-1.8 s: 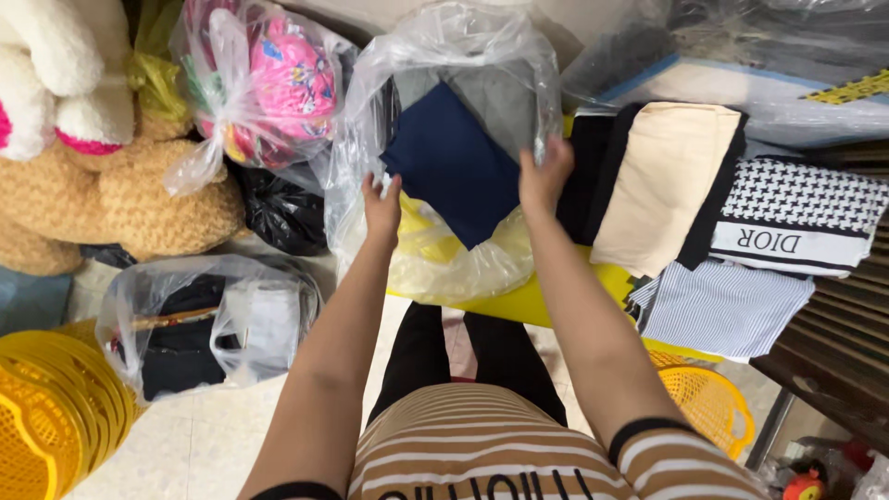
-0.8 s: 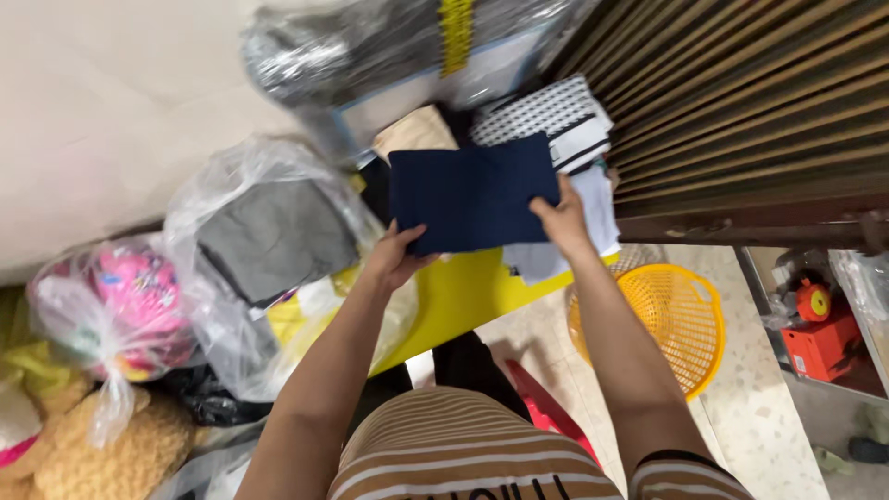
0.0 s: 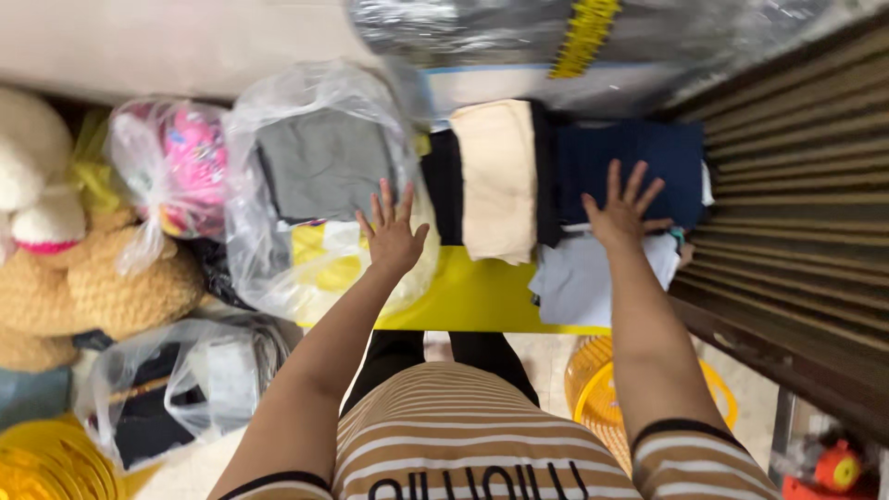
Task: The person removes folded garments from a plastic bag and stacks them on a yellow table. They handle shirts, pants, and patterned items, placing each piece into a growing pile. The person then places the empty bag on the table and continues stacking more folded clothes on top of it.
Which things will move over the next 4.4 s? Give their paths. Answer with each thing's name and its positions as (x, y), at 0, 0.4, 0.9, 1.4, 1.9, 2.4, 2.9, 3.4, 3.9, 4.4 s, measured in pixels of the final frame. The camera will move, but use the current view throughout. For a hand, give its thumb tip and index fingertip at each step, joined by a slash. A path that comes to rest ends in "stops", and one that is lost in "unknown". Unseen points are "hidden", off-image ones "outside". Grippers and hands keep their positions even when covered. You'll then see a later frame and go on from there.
folded navy garment: (632, 169) (580, 163) stops
folded grey garment: (324, 167) (324, 167) (322, 165) (404, 190) (675, 161) (658, 161) (688, 170) stops
folded charcoal garment: hidden hidden hidden (336, 165) (336, 165) (336, 165) (336, 165) (327, 167) (324, 152) (350, 186)
left hand: (429, 226)/(408, 182) (340, 259)/(307, 225) (335, 226)/(301, 185) (382, 216)/(371, 170) (661, 267)/(727, 204) (511, 286)/(513, 261) (361, 259)/(356, 246) (325, 241)/(293, 192) (341, 203)/(326, 172) (294, 202)/(342, 212)
right hand: (585, 197)/(620, 160) (408, 237)/(418, 205) (334, 210)/(342, 200) (445, 206)/(433, 193) (711, 213)/(694, 189) (694, 210)/(725, 196) (411, 227)/(414, 222) (347, 194)/(370, 186) (361, 174)/(379, 167) (367, 210)/(379, 186)

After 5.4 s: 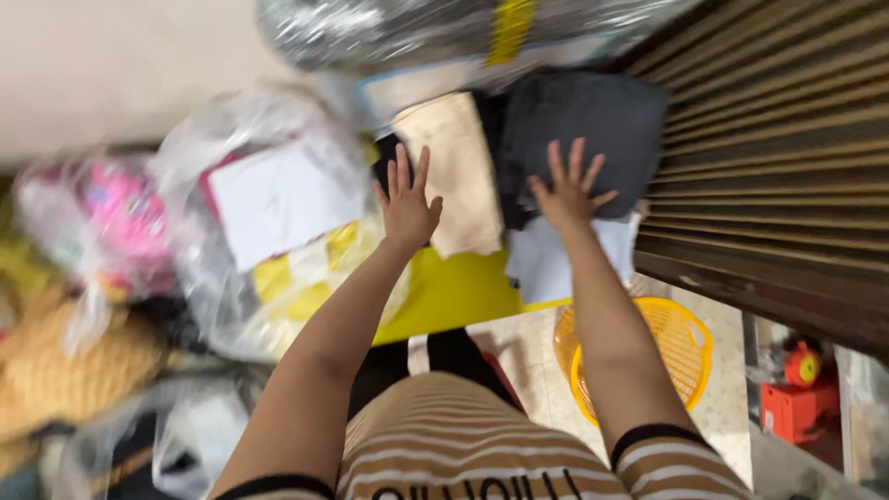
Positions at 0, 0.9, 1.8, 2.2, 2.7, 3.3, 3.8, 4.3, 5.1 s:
folded charcoal garment: (583, 136) (605, 147) stops
bundle of light blue, maroon and navy clothes: (282, 199) (282, 199) (283, 198) (270, 183) (274, 186) (283, 228) (474, 241) (593, 123) (584, 163)
left hand: (440, 206)/(422, 153) (352, 296)/(339, 281) (305, 247)/(308, 252) (291, 236)/(299, 232) (312, 219)/(316, 227) (323, 276)/(335, 275) (355, 281)/(350, 268) (364, 279)/(358, 268) (394, 329)/(394, 326)
right hand: (528, 184)/(552, 147) (350, 247)/(312, 207) (334, 235)/(296, 199) (315, 208)/(291, 179) (307, 206)/(289, 177) (338, 243)/(326, 213) (497, 268)/(505, 245) (569, 209)/(566, 148) (509, 281)/(510, 267)

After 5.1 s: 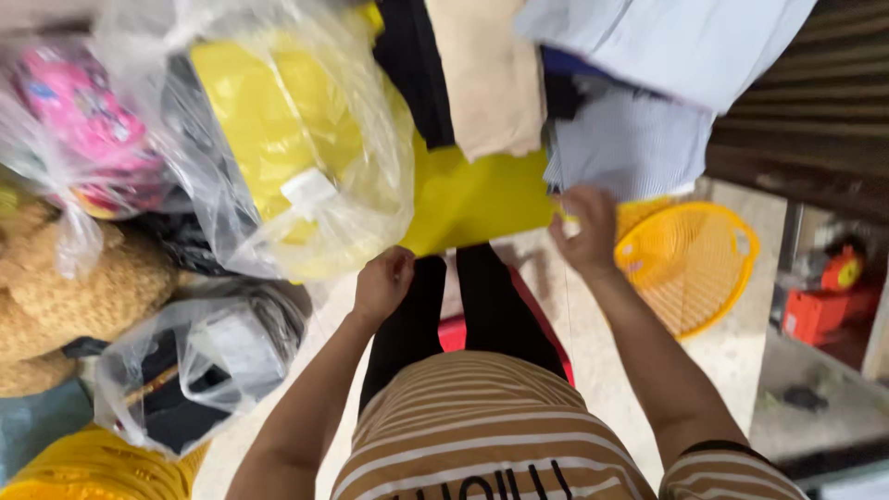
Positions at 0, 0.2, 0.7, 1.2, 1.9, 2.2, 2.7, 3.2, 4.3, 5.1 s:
large clear plastic bag: (264, 132) (264, 132) (264, 132) (264, 132) (351, 213) (354, 207) (361, 198) (346, 182) (362, 157) (331, 165)
small white paper slip: (308, 192) (308, 192) (308, 192) (308, 192) (308, 192) (308, 192) (308, 192) (308, 192) (308, 192) (537, 218)
red plastic chair: (456, 333) (456, 333) (467, 357) (412, 367) (362, 365) (363, 402) stops
left hand: (408, 266)/(407, 262) (356, 290)/(352, 288) (373, 346)/(361, 339) (378, 382)/(373, 385) (368, 352)/(367, 360) (332, 337)/(319, 345) (412, 327)/(408, 288) (338, 289)/(307, 268) (327, 258)/(315, 232) (400, 282)/(385, 242)
right hand: (555, 215)/(560, 199) (492, 285)/(488, 274) (434, 298)/(434, 279) (440, 348)/(432, 332) (455, 317)/(439, 295) (456, 311)/(456, 283) (412, 286)/(402, 249) (416, 275)/(394, 235) (355, 156)/(348, 114) (539, 189)/(574, 174)

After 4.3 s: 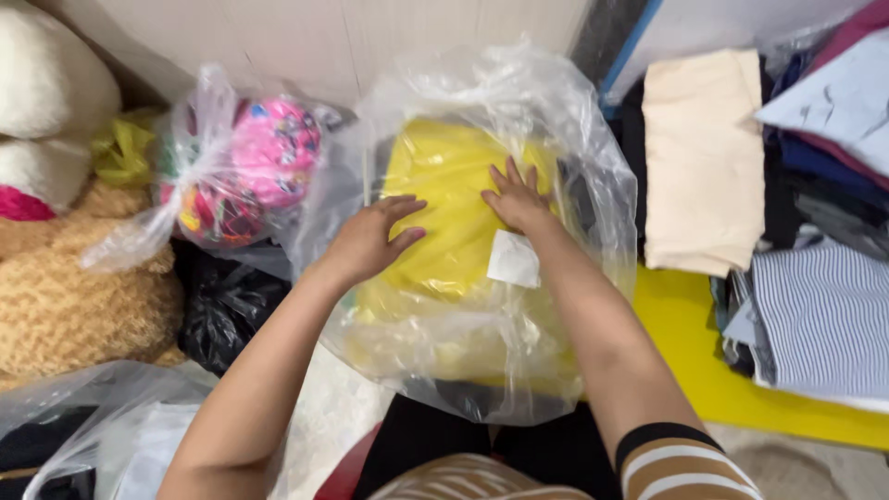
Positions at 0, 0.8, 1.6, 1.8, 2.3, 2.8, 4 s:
large clear plastic bag: (465, 236) (439, 206) (395, 246) (429, 248) (425, 271) (398, 273) (452, 64)
small white paper slip: (515, 260) (679, 289) (667, 304) stops
left hand: (418, 241)/(419, 212) (473, 332)/(477, 276) (358, 167)/(278, 82) (339, 164)/(330, 166) (318, 187)/(319, 197) (336, 219)/(336, 213) (144, 62)/(140, 39)
right hand: (481, 192)/(492, 161) (684, 279)/(729, 277) (532, 382)/(531, 342) (603, 287)/(594, 260) (451, 201)/(441, 171) (470, 170)/(465, 137) (643, 195)/(659, 154)

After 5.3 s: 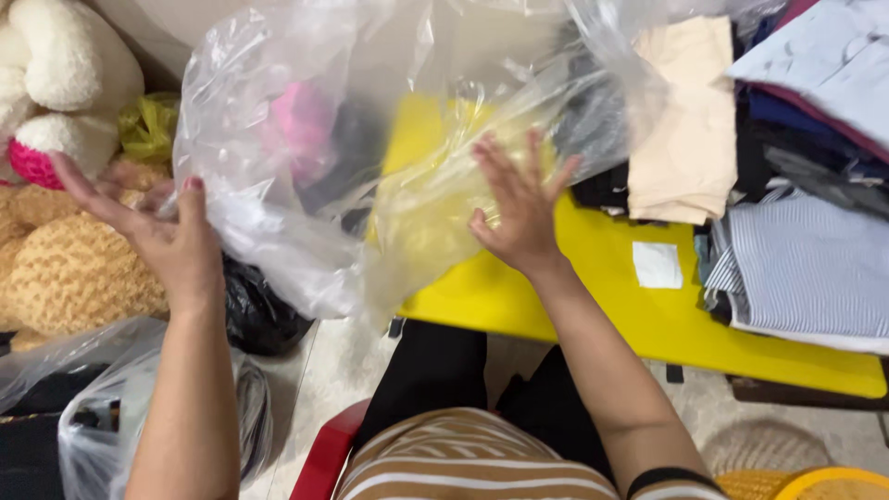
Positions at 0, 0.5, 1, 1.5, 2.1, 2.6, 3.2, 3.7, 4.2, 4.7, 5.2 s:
large clear plastic bag: (403, 146) (477, 166) (451, 148) (423, 188) (432, 203) (431, 210) (447, 226) (451, 221) (454, 204) (465, 210) (460, 224)
left hand: (190, 181)/(51, 156) (266, 212)/(271, 151) (394, 227)/(375, 154) (358, 266)/(342, 202) (398, 346)/(389, 299) (425, 252)/(426, 216) (424, 323)/(452, 252) (453, 207)/(450, 171) (431, 132)/(437, 46) (406, 12)/(404, 4) (430, 67)/(432, 70)
right hand: (482, 214)/(482, 153) (637, 235)/(629, 225) (481, 137)/(526, 64) (506, 155)/(507, 115) (486, 261)/(446, 236) (493, 302)/(481, 274) (477, 209)/(476, 169) (467, 181)/(468, 149) (523, 120)/(543, 49) (564, 60)/(562, 44) (557, 78)/(545, 82)

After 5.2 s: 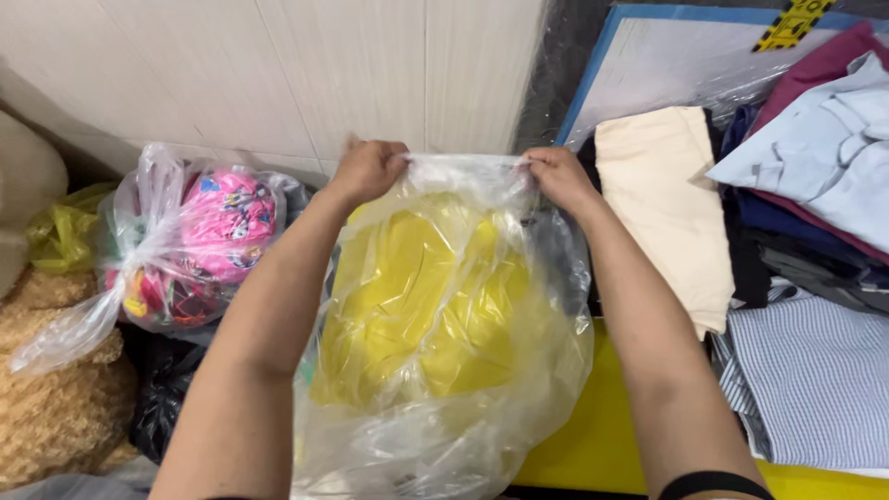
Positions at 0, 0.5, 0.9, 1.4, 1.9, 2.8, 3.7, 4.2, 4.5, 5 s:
large clear plastic bag: (442, 322) (427, 333) (428, 363) (430, 374) (416, 353) (417, 316) (432, 368) stops
folded cream garment: (667, 211) (667, 211) (667, 211) (667, 211) (667, 211) (667, 211) (654, 208) (594, 307) (464, 280) (413, 351)
left hand: (401, 165)/(404, 166) (378, 237)/(369, 176) (404, 476)/(397, 375) (388, 477)/(383, 383) (434, 401)/(413, 318) (464, 394)/(445, 316) (476, 317)/(452, 272) (582, 261)/(601, 268) (410, 276)/(454, 249) (344, 362)/(320, 333)
right hand: (529, 169)/(517, 173) (513, 260)/(507, 205) (498, 393)/(482, 343) (503, 401)/(486, 374) (474, 343)/(484, 289) (410, 254)/(425, 220) (633, 299)/(655, 251) (674, 385)/(649, 347) (594, 383)/(558, 349) (502, 405)/(496, 343)

